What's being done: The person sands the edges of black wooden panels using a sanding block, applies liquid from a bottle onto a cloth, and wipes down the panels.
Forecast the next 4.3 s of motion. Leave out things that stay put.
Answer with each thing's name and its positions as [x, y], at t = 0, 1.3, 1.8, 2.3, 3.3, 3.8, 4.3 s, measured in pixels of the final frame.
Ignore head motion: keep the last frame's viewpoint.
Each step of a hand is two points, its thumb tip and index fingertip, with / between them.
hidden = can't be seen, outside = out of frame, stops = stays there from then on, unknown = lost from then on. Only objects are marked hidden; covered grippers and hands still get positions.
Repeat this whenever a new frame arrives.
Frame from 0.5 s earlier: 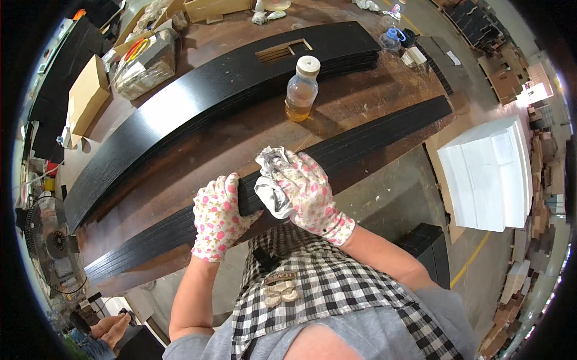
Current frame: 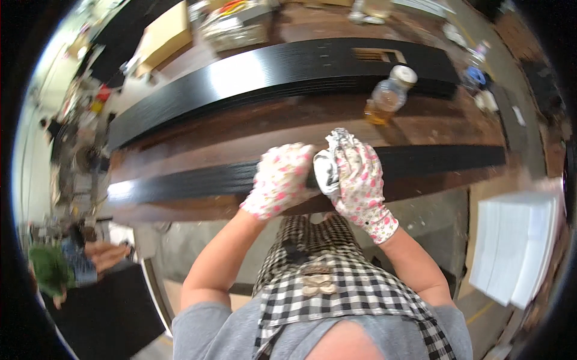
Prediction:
crumpled white cloth: [330, 164] [187, 188] [126, 197] [110, 200] [180, 198] [185, 187] [241, 176]
stack of long black panels: [308, 171] [199, 187] [199, 185] [193, 182] [198, 181] [203, 181] [227, 176]
left hand: [315, 188]/[312, 150] [151, 208]/[133, 182] [152, 202]/[138, 182] [140, 192]/[142, 182] [152, 200]/[138, 180] stops
right hand: [336, 179]/[343, 146] [213, 203]/[187, 173] [148, 200]/[139, 181] [130, 205]/[123, 189] [199, 208]/[184, 191] [194, 193]/[192, 172] [242, 179]/[249, 158]

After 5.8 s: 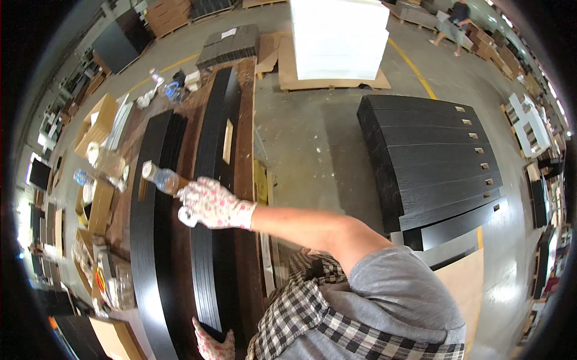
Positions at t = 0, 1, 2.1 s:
crumpled white cloth: [187, 212] [209, 106] [178, 153]
stack of long black panels: [206, 247] [225, 223] [219, 278]
left hand: [229, 331]/[188, 317] [244, 301]/[205, 288] [229, 284]/[201, 276]
right hand: [191, 214]/[183, 200] [219, 107]/[208, 107] [217, 202]/[189, 209]

